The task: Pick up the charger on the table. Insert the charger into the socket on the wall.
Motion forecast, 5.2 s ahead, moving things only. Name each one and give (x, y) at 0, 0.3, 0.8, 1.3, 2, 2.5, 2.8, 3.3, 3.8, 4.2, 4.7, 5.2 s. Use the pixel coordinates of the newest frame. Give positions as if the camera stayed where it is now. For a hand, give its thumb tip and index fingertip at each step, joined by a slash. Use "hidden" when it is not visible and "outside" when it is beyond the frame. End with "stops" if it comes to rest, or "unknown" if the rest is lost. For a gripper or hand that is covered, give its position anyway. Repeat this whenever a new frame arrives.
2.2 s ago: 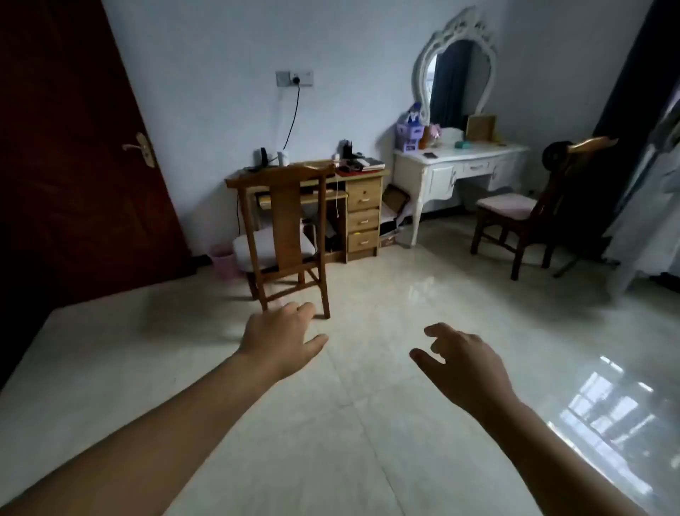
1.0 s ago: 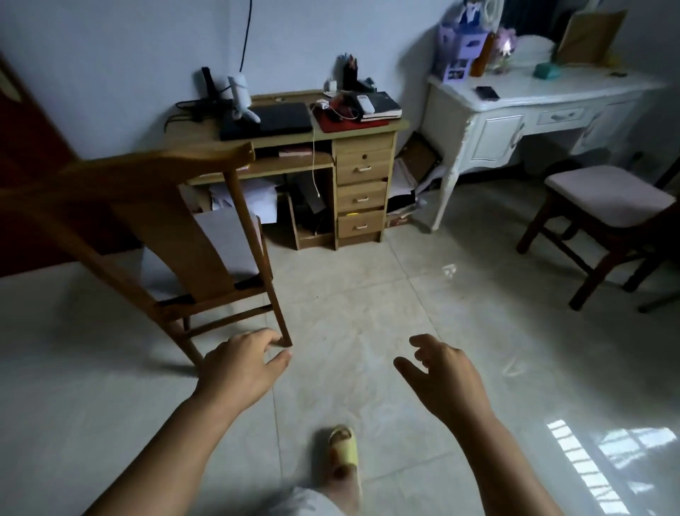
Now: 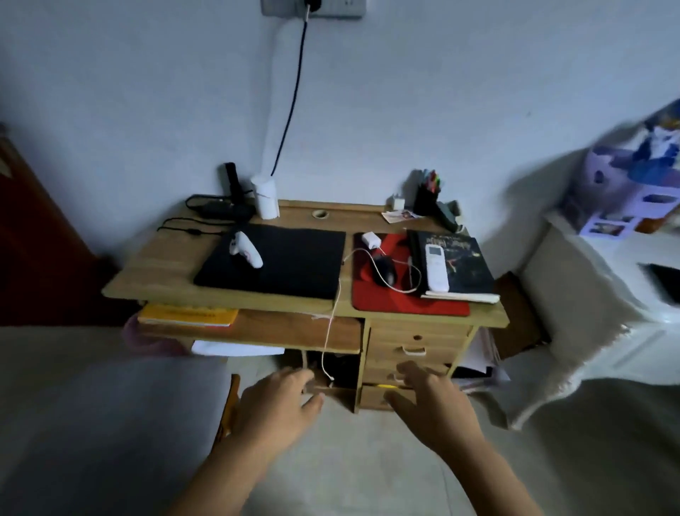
white charger plug: (371, 240) (371, 240) (371, 240) (371, 240) (368, 231) (344, 151) (328, 91) outside outside outside outside outside
white charging cable: (345, 261) (345, 261) (345, 261) (345, 261) (345, 261) (363, 235) (367, 196) (343, 112) (341, 82) (337, 82) (360, 84) (356, 86)
left hand: (326, 389)/(318, 370) (281, 312)/(273, 305) (305, 234)/(305, 231) (329, 234)/(328, 232) (336, 233)/(334, 231) (333, 161)/(338, 157) (313, 148)/(316, 139) (284, 79)/(285, 69) (302, 60)/(301, 37) (305, 54)/(307, 47) (319, 40)/(306, 4) (321, 37)/outside
right hand: (383, 391)/(393, 368) (330, 295)/(336, 279) (328, 237)/(336, 235) (359, 227)/(367, 227) (365, 233)/(374, 228) (337, 161)/(350, 150) (323, 103)/(334, 87) (298, 8)/outside outside outside outside outside

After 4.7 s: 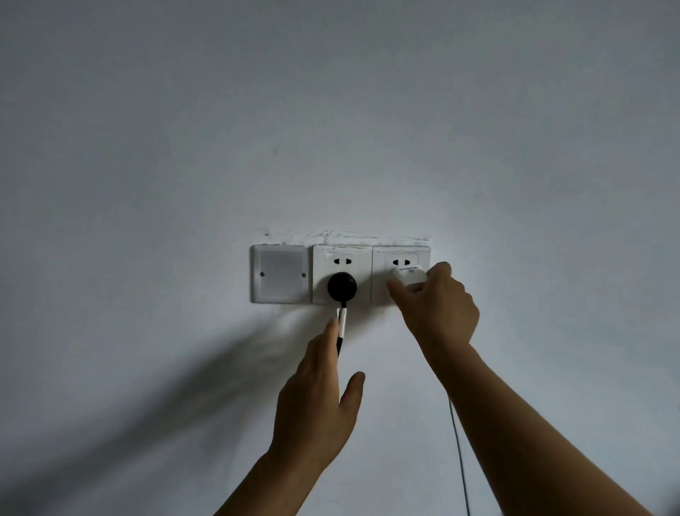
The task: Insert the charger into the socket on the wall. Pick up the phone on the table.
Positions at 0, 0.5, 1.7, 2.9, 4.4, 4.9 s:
white charger plug: (409, 278) (405, 268) (402, 261) stops
left hand: (366, 370)/(342, 314) (371, 366)/(346, 304) (354, 340)/(346, 295) outside outside outside
right hand: (395, 276)/(428, 286) (396, 270)/(426, 273) (393, 269)/(417, 266) outside/(523, 508) outside outside

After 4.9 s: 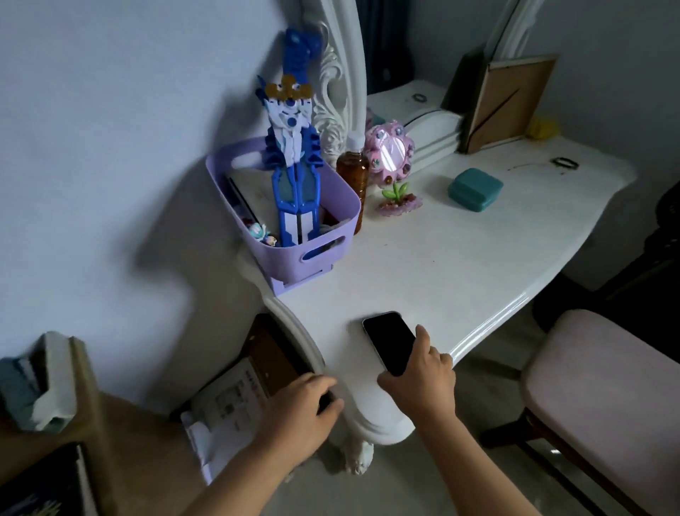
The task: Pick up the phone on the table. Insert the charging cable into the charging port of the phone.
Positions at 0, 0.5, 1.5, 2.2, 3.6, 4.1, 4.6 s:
left hand: (343, 393)/(339, 372) outside unknown
right hand: (388, 375)/(419, 326) outside unknown

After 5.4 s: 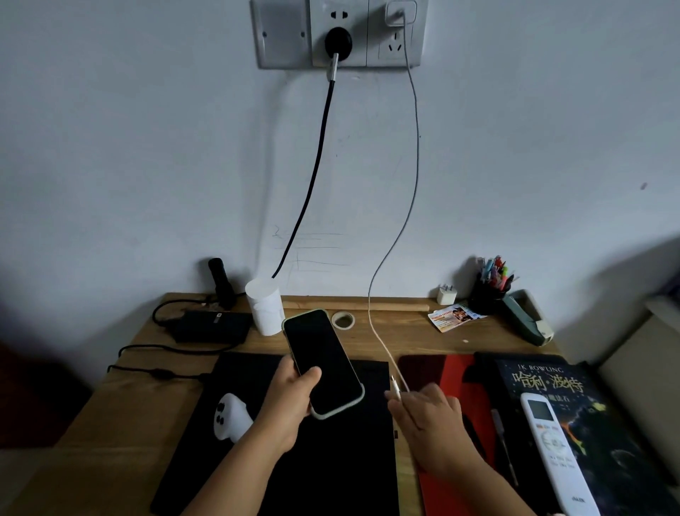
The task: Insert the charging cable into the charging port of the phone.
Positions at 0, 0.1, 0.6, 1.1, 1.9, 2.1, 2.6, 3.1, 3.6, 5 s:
white charging cable: (371, 287) (377, 287) (356, 291) (368, 297) (373, 298) (374, 298) (374, 295) (380, 298) stops
smartphone in a pale case: (323, 363) (326, 362) (327, 354) (333, 354) (340, 361) (345, 365) (354, 371) (369, 396) (392, 391) (420, 342)
left hand: (319, 366)/(319, 351) (319, 364)/(320, 350) (320, 357)/(323, 341) (327, 358)/(331, 340) (336, 365)/(337, 347) (341, 369)/(343, 350) (351, 379)/(351, 350) (365, 402)/(369, 362) (388, 396)/(395, 367) (400, 348)/(401, 332)
right hand: (392, 395)/(382, 394) (391, 396)/(375, 398) (391, 390)/(376, 411) (361, 410)/(348, 435) (366, 412)/(353, 441) (369, 414)/(356, 442) (372, 431)/(358, 454) (396, 401)/(379, 396) (411, 402)/(397, 394) (433, 349)/(429, 338)

